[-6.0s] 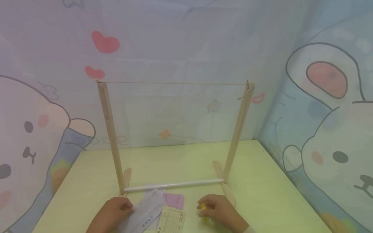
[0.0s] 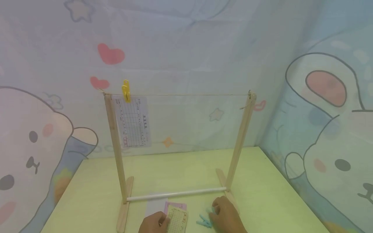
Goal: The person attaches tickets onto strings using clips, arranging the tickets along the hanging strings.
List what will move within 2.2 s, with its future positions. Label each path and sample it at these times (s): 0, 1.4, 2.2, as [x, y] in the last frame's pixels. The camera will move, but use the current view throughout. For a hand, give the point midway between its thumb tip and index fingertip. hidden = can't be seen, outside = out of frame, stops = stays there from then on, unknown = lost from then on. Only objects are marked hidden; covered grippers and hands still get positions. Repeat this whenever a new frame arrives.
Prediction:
yellow ticket: [177, 220] [170, 200] [165, 130]
light blue clip: [211, 210] [215, 186] [179, 98]
left hand: [169, 214] [162, 183] [154, 119]
right hand: [208, 206] [210, 180] [182, 99]

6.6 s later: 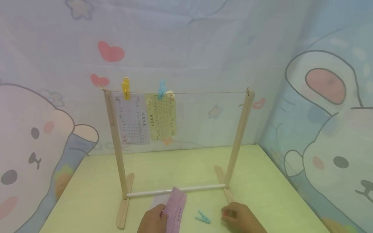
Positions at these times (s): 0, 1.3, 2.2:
pink ticket: [175, 210] [183, 133] [186, 121]
red clip: [226, 212] [208, 109] [188, 91]
left hand: [168, 205] [175, 132] [180, 119]
right hand: [219, 208] [209, 109] [187, 89]

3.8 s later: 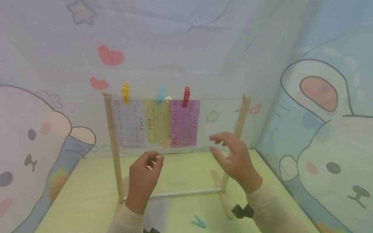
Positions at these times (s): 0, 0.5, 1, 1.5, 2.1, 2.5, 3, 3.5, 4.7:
blank white ticket: [157, 216] [157, 216] [158, 214] [159, 213] [156, 216] [160, 215] [168, 209] [196, 161] [212, 128]
light blue clip: [199, 222] [199, 222] [198, 221] [198, 218] [198, 219] [201, 212] [204, 199] [225, 131] [215, 97]
left hand: [162, 153] [153, 201] [154, 211] [156, 212] [151, 206] [153, 210] [162, 196] [184, 153] [200, 121]
right hand: [207, 142] [197, 206] [193, 216] [190, 213] [192, 213] [193, 204] [202, 190] [225, 131] [214, 94]

